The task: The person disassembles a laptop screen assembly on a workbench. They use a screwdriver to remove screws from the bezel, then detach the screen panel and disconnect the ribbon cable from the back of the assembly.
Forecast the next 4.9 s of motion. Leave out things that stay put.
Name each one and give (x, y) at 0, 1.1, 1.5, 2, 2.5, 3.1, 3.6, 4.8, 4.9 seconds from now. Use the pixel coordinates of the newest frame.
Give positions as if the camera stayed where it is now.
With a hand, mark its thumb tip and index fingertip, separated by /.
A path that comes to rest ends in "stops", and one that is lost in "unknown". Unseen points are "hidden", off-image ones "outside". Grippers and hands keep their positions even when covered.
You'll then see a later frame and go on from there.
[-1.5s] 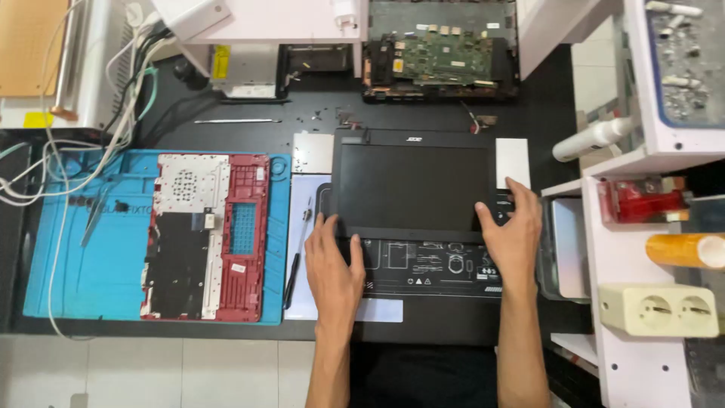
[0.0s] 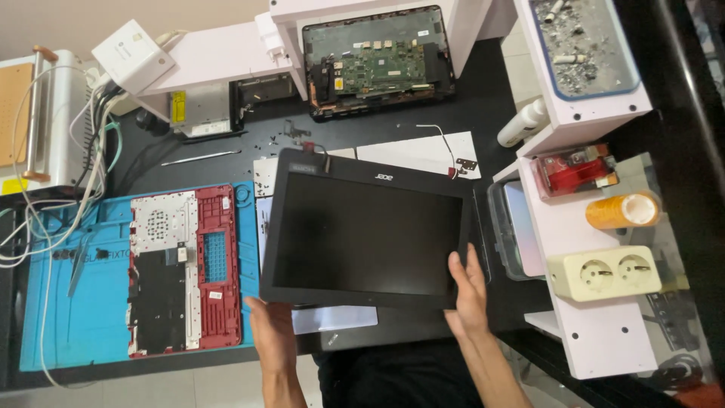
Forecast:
laptop screen assembly with red back cover: (368, 240) (341, 294) (311, 283) (371, 199) (364, 182) (368, 184) (372, 182) (375, 187) (377, 187)
black Acer screen bezel: (368, 240) (341, 294) (311, 283) (371, 199) (364, 182) (367, 185) (371, 183) (375, 187) (376, 187)
left hand: (252, 296)/(280, 276) (312, 218)/(307, 201) (222, 291)/(209, 282) (289, 226)/(285, 214) (299, 222)/(284, 209) (374, 237)/(369, 209) (376, 234)/(368, 211) (383, 236)/(378, 214) (384, 236)/(380, 215)
right hand: (455, 256)/(451, 234) (406, 287)/(397, 273) (393, 273)/(383, 261) (434, 208)/(446, 180) (434, 218)/(446, 183) (390, 234)/(387, 206) (392, 232)/(393, 210) (388, 243)/(390, 213) (389, 242)/(393, 215)

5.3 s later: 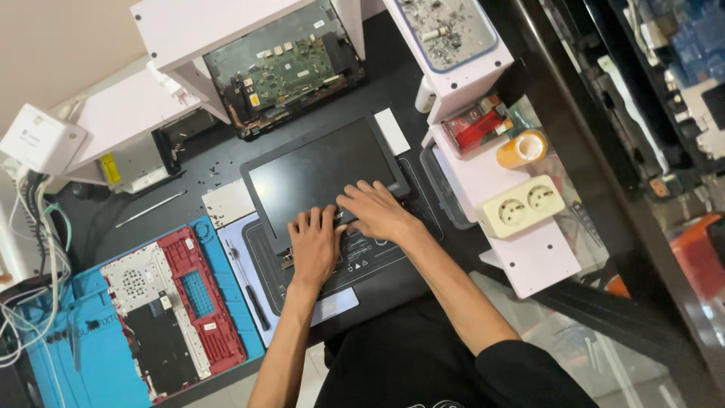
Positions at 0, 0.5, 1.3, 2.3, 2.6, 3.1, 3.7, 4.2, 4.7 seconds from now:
laptop screen assembly with red back cover: (324, 180) (324, 182) (328, 179) (343, 172) (332, 177) (337, 181) stops
black Acer screen bezel: (324, 180) (325, 178) (315, 168) (284, 150) (254, 212) (146, 333) (164, 320) (172, 315) (170, 315)
left hand: (343, 225)/(331, 206) (335, 220)/(330, 208) (320, 191)/(311, 182) (334, 145)/(306, 142) (278, 253)/(257, 243) (194, 316)/(176, 326) (207, 300)/(186, 313) (214, 292)/(190, 302) (301, 258)/(289, 248)
right hand: (353, 229)/(342, 205) (345, 228)/(338, 200) (321, 236)/(317, 207) (316, 232)/(310, 204) (313, 237)/(305, 206) (310, 247)/(297, 215) (309, 246)/(297, 215) (327, 239)/(317, 214) (406, 217)/(410, 193)

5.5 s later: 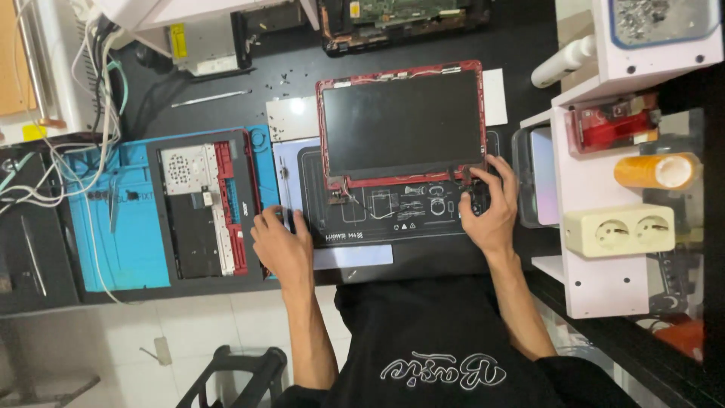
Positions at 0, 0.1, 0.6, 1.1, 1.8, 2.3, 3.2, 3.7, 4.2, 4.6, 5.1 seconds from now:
black-handled screwdriver: (285, 206) (282, 210) (289, 196) (296, 189) (298, 178) (328, 169) (327, 167) stops
left hand: (296, 211)/(279, 209) (287, 216)/(276, 219) (282, 203)/(273, 206) (292, 193)/(282, 200) (291, 183)/(274, 189) (316, 180)/(321, 185) (312, 178)/(321, 189) (310, 173)/(322, 182) stops
right hand: (467, 191)/(473, 169) (452, 193)/(458, 172) (345, 193)/(342, 172) (344, 195)/(341, 178) (346, 200)/(352, 190) (351, 197)/(353, 191) (353, 199)/(345, 189) (348, 196)/(348, 188) (357, 197)/(347, 188) stops

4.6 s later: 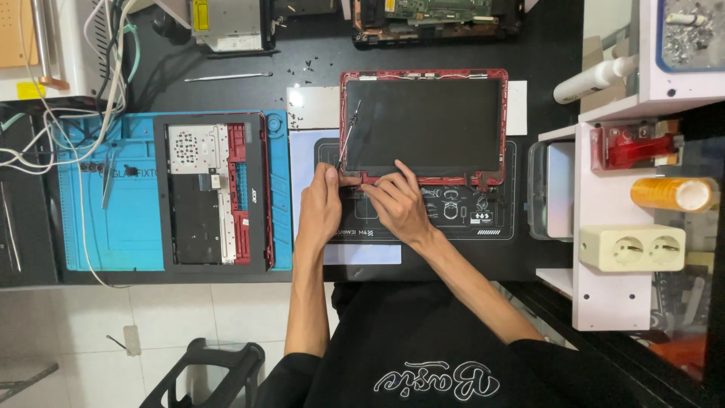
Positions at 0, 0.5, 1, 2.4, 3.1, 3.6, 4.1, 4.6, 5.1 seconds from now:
black-handled screwdriver: (342, 158) (341, 159) (343, 159) (344, 175) (360, 176) stops
left hand: (332, 166)/(339, 180) (330, 167)/(338, 181) (332, 168)/(338, 182) (322, 185)/(332, 181) (340, 180)/(349, 170) (339, 180)/(346, 162) (343, 177)/(345, 166) (335, 174)/(334, 169) (332, 176)/(341, 161)

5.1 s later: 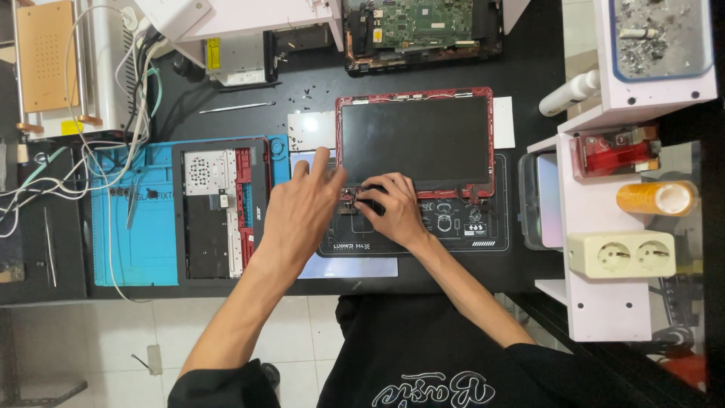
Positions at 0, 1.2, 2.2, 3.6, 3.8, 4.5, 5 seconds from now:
black-handled screwdriver: (342, 193) (332, 194) (332, 190) (336, 190) (335, 189) (336, 190) (324, 188)
left hand: (322, 195)/(329, 181) (332, 193)/(322, 190) (307, 197)/(316, 190) (315, 186)/(315, 185) (314, 188)/(317, 184) (313, 196)/(322, 176) (305, 193)/(309, 186)

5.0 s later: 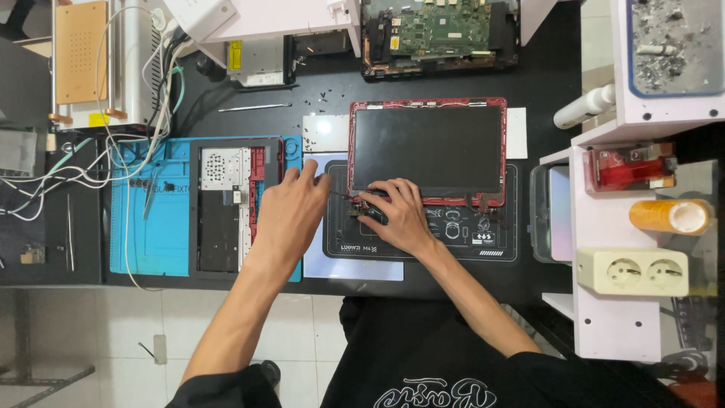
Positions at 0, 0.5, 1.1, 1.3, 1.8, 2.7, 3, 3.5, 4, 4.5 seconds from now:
black-handled screwdriver: (331, 193) (330, 197) (333, 197) (323, 187) (323, 179) (334, 179) (334, 179) (334, 178) (344, 180) (343, 180)
left hand: (311, 196)/(315, 190) (323, 199)/(317, 193) (328, 197)/(321, 194) (318, 188)/(310, 183) (303, 184)/(309, 173) (314, 184)/(324, 172) (312, 186)/(324, 172) (310, 187)/(322, 173) (325, 183)/(334, 173) (323, 182)/(324, 178)

